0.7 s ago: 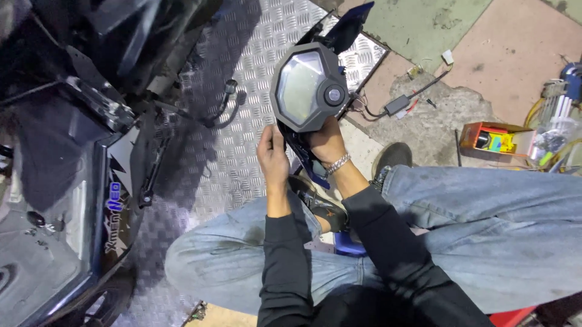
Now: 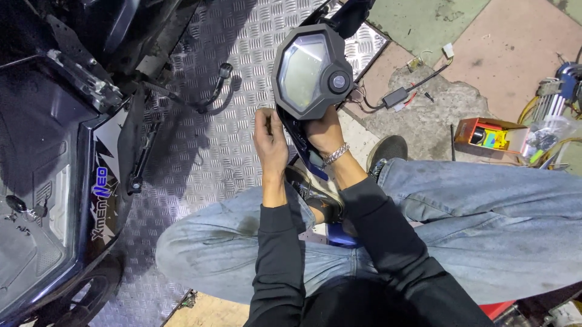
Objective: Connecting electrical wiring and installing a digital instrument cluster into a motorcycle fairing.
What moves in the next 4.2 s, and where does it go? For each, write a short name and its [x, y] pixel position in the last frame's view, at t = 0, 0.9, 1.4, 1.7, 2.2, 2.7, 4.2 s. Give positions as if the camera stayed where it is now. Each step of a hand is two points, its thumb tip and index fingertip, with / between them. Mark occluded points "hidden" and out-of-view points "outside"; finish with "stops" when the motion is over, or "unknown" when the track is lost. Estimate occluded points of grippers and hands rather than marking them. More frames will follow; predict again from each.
left hand: [274, 112]/[281, 116] [285, 118]/[272, 111] [288, 117]/[280, 112] [287, 118]/[280, 114] [286, 119]/[279, 114] [289, 119]/[283, 115] [276, 108]/[286, 127]

